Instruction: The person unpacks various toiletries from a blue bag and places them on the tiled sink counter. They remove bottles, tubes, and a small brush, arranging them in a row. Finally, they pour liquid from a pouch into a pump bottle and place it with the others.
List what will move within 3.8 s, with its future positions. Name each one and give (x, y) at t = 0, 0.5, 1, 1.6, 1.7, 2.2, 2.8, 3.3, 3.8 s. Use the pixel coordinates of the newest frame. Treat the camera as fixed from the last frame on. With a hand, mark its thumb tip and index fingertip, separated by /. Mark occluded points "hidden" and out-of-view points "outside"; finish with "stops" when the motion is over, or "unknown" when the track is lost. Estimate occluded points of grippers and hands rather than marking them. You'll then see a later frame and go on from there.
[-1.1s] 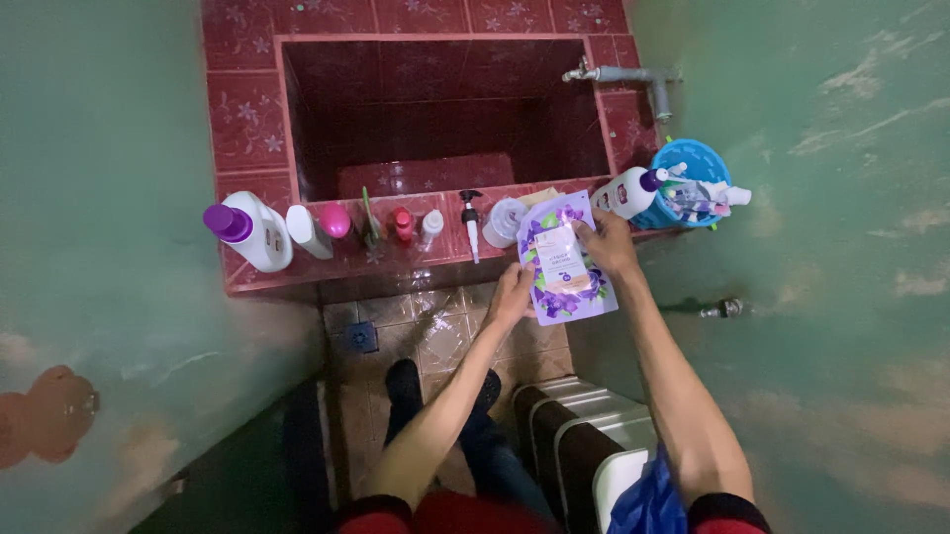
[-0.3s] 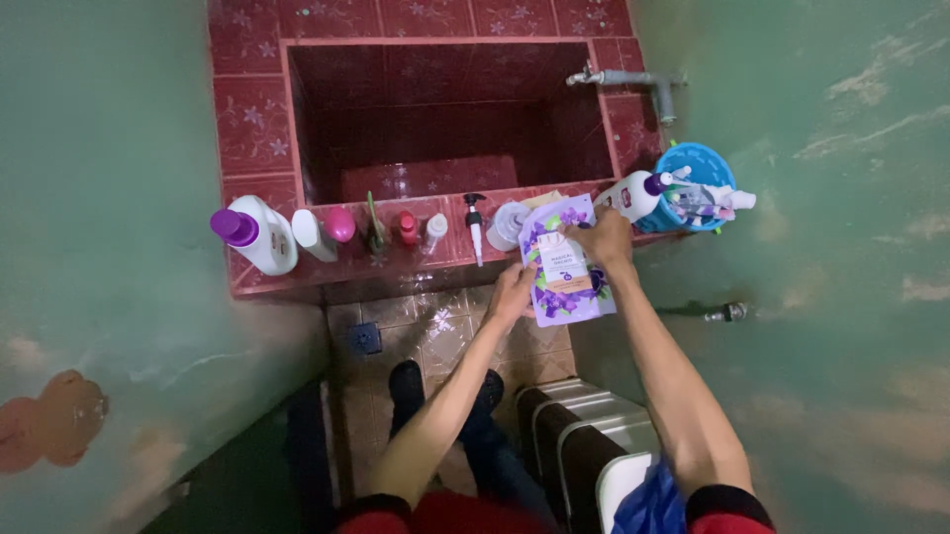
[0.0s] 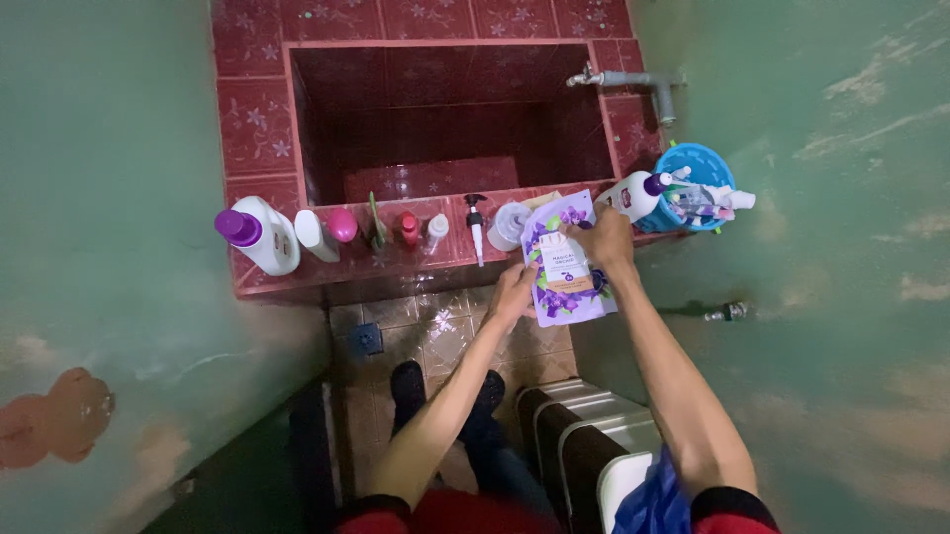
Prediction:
right hand: (563, 229)/(589, 225) (567, 224)/(587, 216) (572, 220)/(594, 209) (574, 218)/(591, 207) (575, 219)/(591, 209) (577, 218)/(592, 210) (579, 218)/(594, 210) (578, 221)/(590, 214) (579, 229)/(585, 213)

